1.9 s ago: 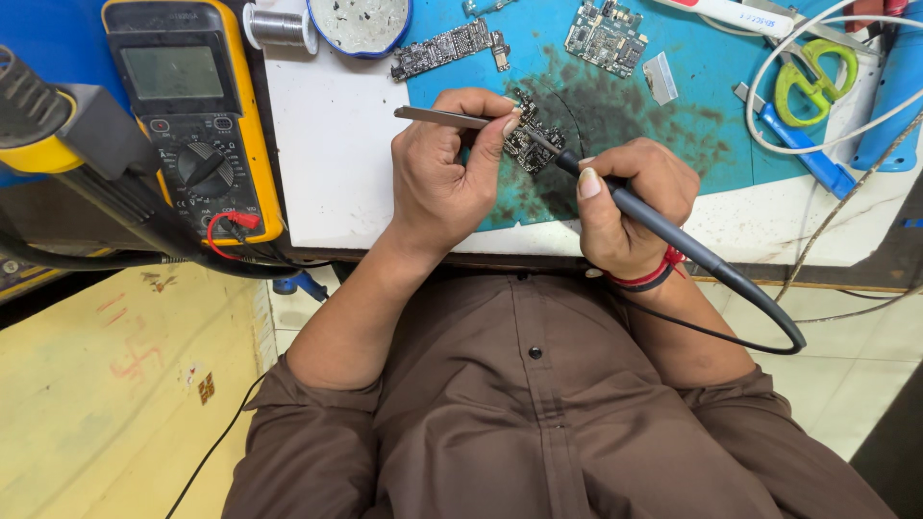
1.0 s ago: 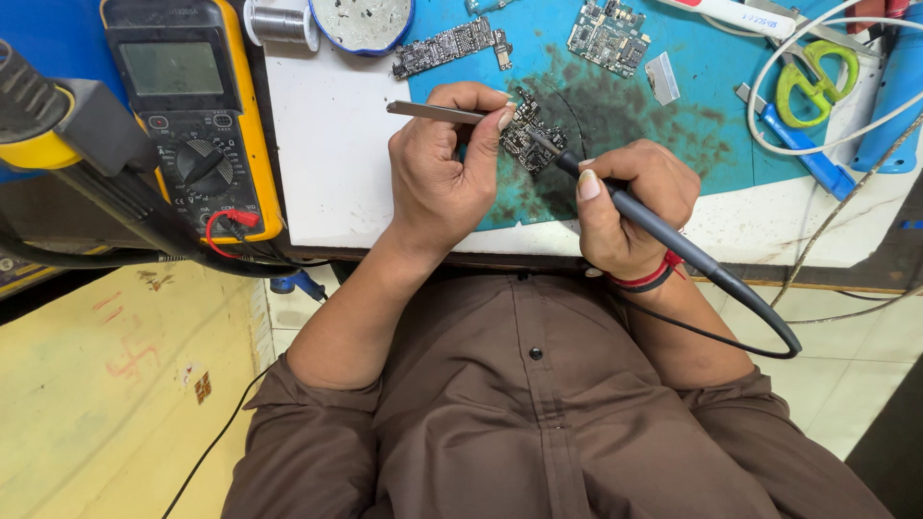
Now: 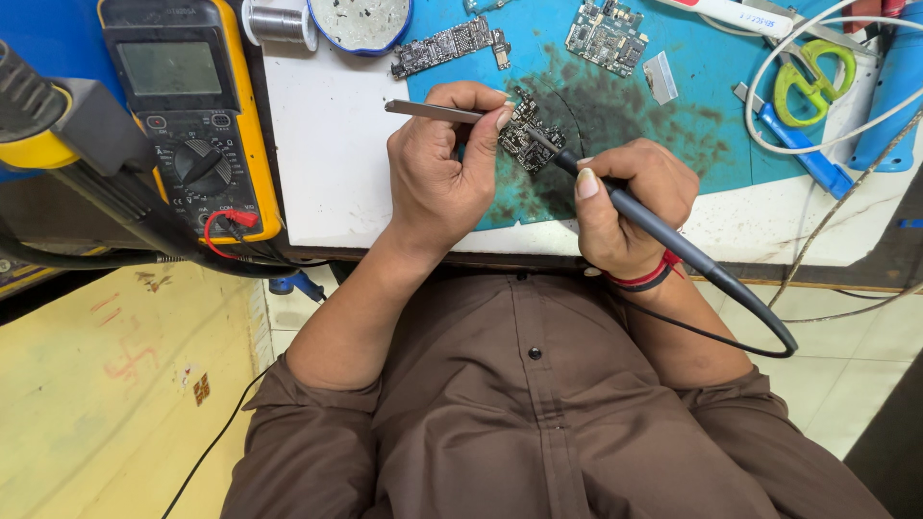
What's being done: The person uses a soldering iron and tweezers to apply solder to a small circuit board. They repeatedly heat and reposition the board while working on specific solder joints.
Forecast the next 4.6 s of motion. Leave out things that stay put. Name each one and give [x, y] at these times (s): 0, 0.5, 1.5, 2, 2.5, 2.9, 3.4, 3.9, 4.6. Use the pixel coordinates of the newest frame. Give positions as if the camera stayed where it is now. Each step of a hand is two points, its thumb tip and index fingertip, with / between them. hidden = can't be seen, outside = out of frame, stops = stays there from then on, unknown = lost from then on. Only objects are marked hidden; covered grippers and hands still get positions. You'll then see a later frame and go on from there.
soldering iron: [645, 216] [640, 223] outside [858, 429] [759, 442] [708, 208] [639, 233] [631, 234] [625, 236]
metal tweezers: [446, 114] [445, 113] [429, 105] [431, 105] [428, 109] [432, 113] [445, 114] stops
left hand: [504, 107]/[500, 98] [502, 108]/[499, 103] [492, 98]/[483, 93] [487, 99]/[478, 95] [493, 109]/[483, 101] [494, 107]/[484, 99] [500, 110]/[494, 105] stops
right hand: [585, 165]/[592, 170] [579, 166]/[589, 169] outside/[873, 443] outside/[723, 496] outside/[704, 416] [718, 245]/[714, 148] [575, 172]/[585, 173] [566, 175]/[578, 173] [565, 179]/[577, 178]

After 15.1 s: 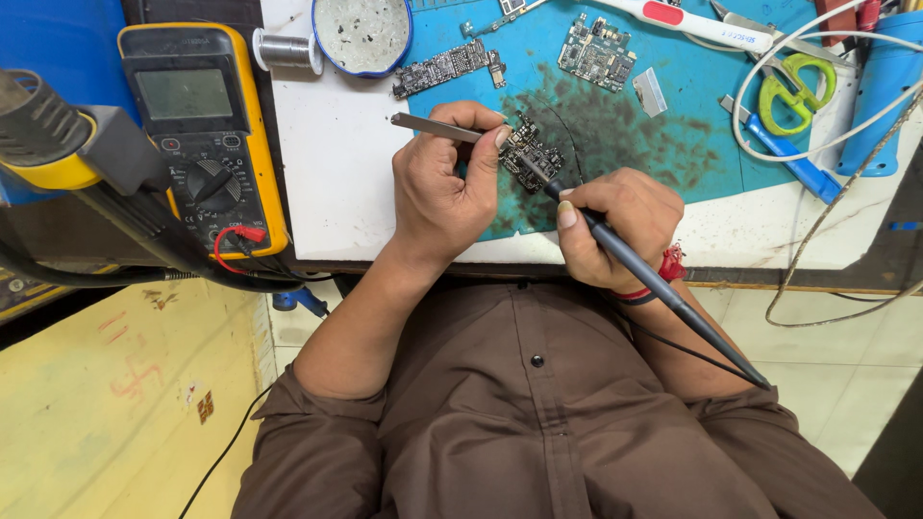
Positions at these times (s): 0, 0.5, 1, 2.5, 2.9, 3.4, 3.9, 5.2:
soldering iron: [625, 252] [623, 253] [620, 254] [615, 213] [645, 233] [639, 246] stops
metal tweezers: [450, 131] [450, 132] [450, 132] [441, 126] [447, 162] [461, 161] stops
left hand: [502, 128]/[496, 123] [504, 128]/[498, 123] [502, 128]/[496, 123] [501, 121]/[483, 112] [500, 150]/[491, 141] [508, 152]/[500, 149] stops
right hand: [566, 198]/[574, 198] [566, 199]/[571, 198] [562, 202]/[570, 201] [578, 174]/[623, 124] [587, 180]/[592, 170] [578, 192]/[588, 195] stops

